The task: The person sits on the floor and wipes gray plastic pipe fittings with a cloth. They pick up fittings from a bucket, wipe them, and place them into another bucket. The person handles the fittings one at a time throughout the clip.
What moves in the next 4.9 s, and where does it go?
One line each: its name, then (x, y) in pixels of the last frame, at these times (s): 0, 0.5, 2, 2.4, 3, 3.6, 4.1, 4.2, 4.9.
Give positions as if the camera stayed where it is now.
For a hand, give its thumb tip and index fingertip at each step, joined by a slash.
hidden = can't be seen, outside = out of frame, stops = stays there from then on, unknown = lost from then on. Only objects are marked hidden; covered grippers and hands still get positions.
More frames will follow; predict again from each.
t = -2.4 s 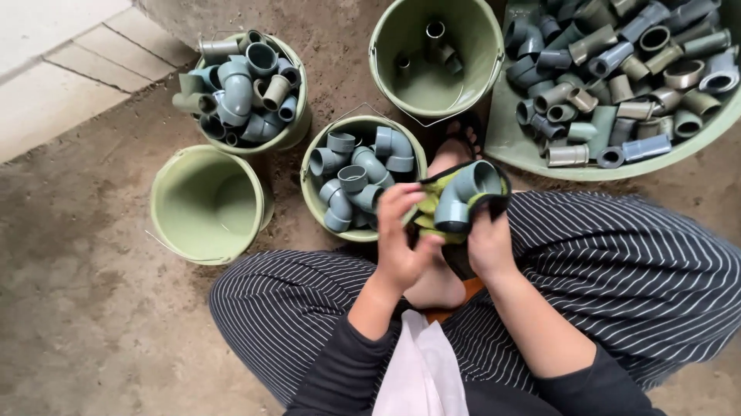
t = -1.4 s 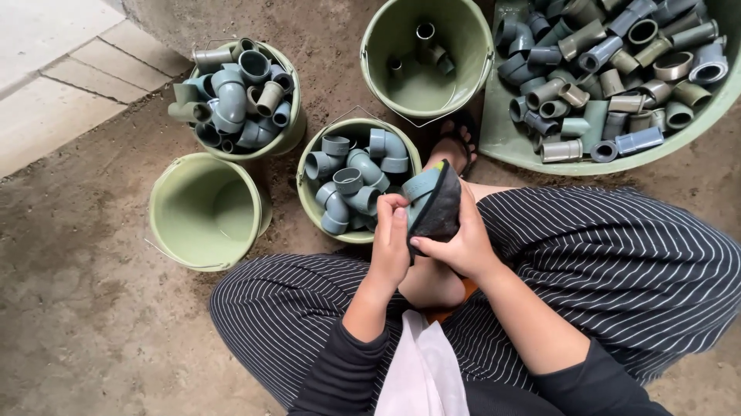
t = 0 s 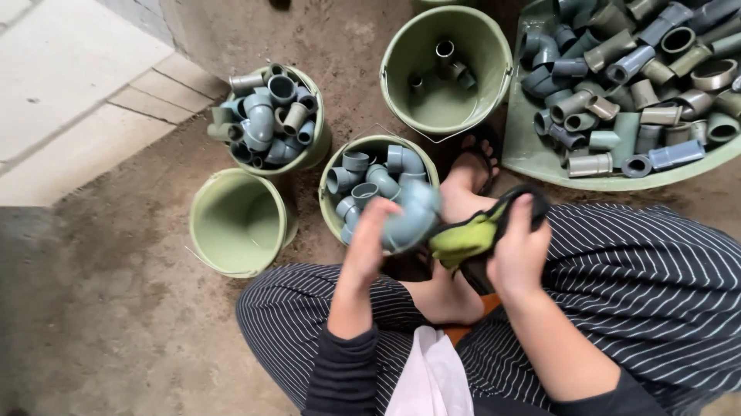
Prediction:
green and black cloth: (480, 235) (508, 249) hidden (511, 228) (470, 224) (456, 269) (467, 252) (437, 249) (468, 227)
blue-gray elbow fitting: (411, 216) (387, 160) hidden hidden (380, 159) stops
small olive-gray pipe coupling: (416, 82) (416, 82) hidden (462, 95) (472, 235) (452, 248) (411, 234) (427, 248) (436, 240)
left hand: (381, 206)/(402, 213) (381, 142)/(358, 158) (439, 95)/(434, 100) (463, 97)/(457, 91) (467, 277)/(474, 267) (462, 264)/(448, 237) (378, 222)/(405, 192) (390, 250)/(405, 201) (441, 245)/(404, 206)
right hand: (529, 193)/(515, 202) (546, 204)/(520, 216) unknown

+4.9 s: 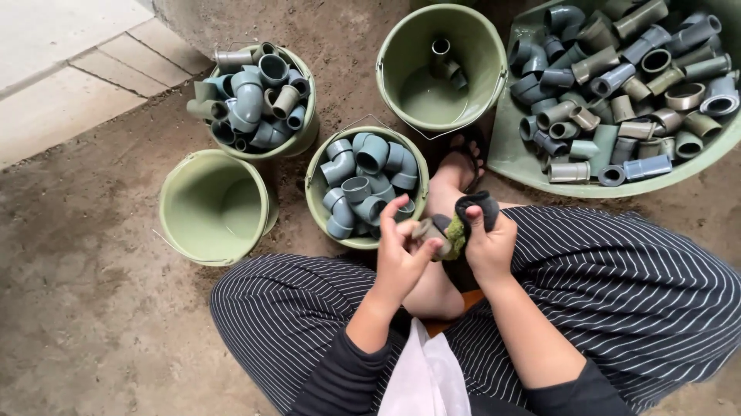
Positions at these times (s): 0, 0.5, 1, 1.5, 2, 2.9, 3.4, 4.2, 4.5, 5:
green and black cloth: (465, 224) (443, 221) (441, 232) (445, 275) (474, 230) (498, 203) (505, 222) (453, 241) (449, 247) (431, 261)
small olive-gray pipe coupling: (428, 236) (434, 215) (437, 233) (415, 209) (411, 197) hidden hidden hidden hidden hidden
olive-gray tee fitting: (442, 58) (442, 58) (442, 58) (442, 58) (442, 58) (443, 62) (463, 68) (435, 249) (414, 231) (400, 250)
left hand: (439, 241)/(403, 199) (430, 220)/(428, 205) (446, 242)/(435, 238) (408, 217)/(403, 209) (416, 198)/(409, 181) (449, 92)/(438, 85) (451, 82)/(466, 82) (465, 289)/(430, 273) (407, 242)/(410, 222) (387, 222)/(420, 228)
right hand: (474, 203)/(465, 222) (438, 230)/(439, 195) (462, 227)/(436, 233) (465, 213)/(460, 252) (499, 222)/(493, 203) (543, 206)/(499, 191) (514, 283)/(485, 238) (463, 225)/(444, 235) (441, 244)/(445, 228) (403, 274)/(413, 247)

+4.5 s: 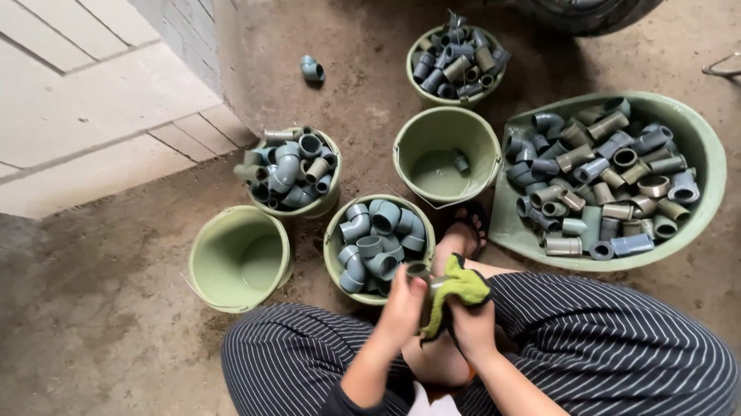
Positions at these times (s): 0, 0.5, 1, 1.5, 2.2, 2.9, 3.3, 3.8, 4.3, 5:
green and black cloth: (455, 295) (440, 300) (435, 288) (430, 337) (437, 339) (469, 280) (455, 278) (493, 265) (489, 269) (468, 283)
olive-gray tee fitting: (424, 278) (411, 293) (416, 281) (418, 285) (401, 283) (418, 264) (426, 277) (465, 297) (446, 297) (435, 275)
left hand: (419, 280)/(421, 268) (401, 266)/(430, 274) (387, 272)/(404, 261) (397, 269)/(419, 265) (373, 266)/(407, 256) (421, 277)/(425, 267) (429, 284)/(443, 271) (446, 296)/(458, 264) (425, 284)/(449, 302) (422, 278)/(391, 238)
right hand: (448, 291)/(452, 277) (414, 311)/(424, 286) (407, 303)/(424, 274) (418, 291)/(413, 286) (418, 297)/(413, 313) (435, 289)/(452, 271) (437, 290)/(458, 250) (478, 260)/(488, 263) (490, 260)/(486, 259) (454, 266)/(465, 268)

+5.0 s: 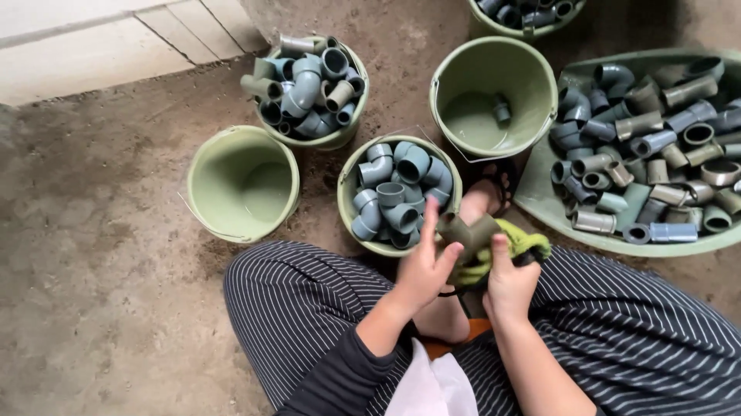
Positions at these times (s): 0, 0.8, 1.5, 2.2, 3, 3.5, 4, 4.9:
green and black cloth: (505, 251) (498, 265) (548, 250) (538, 246) (504, 277) (518, 262) (502, 276) (513, 251)
olive-gray tee fitting: (468, 236) (355, 184) (342, 201) stops
small blue-gray pipe fitting: (501, 111) (501, 111) (501, 111) hidden hidden hidden (498, 145) (464, 247)
left hand: (460, 240)/(429, 190) (374, 197)/(334, 174) (507, 128)/(505, 118) (494, 140)/(500, 130) (471, 150)/(468, 135) (462, 154)/(454, 144) (505, 152)/(496, 148) (480, 254)/(467, 246)
right hand: (494, 231)/(503, 233) (514, 241)/(512, 230) (593, 248)/(552, 226) (579, 233)/(536, 220) (542, 257)/(503, 242) (553, 242)/(518, 230) (541, 252)/(507, 238) (503, 241)/(488, 235)

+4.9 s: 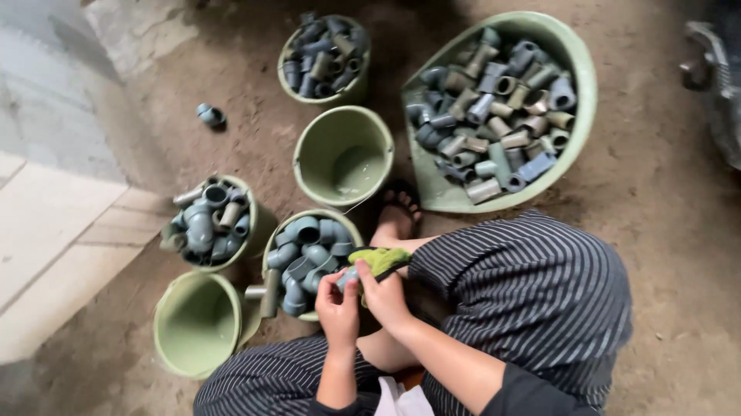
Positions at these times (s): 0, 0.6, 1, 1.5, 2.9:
green and black cloth: (379, 262) (391, 246) (400, 236) (401, 230) (370, 255)
small blue-gray pipe fitting: (347, 278) (356, 263) (371, 257) (387, 250) hidden
left hand: (351, 280)/(345, 277) (337, 247)/(348, 255) (363, 252)/(342, 236) (378, 246)/(383, 271) (374, 282)/(380, 268)
right hand: (360, 260)/(354, 260) (378, 242)/(370, 250) (367, 241)/(379, 225) (413, 230)/(402, 226) (372, 251)/(374, 255)

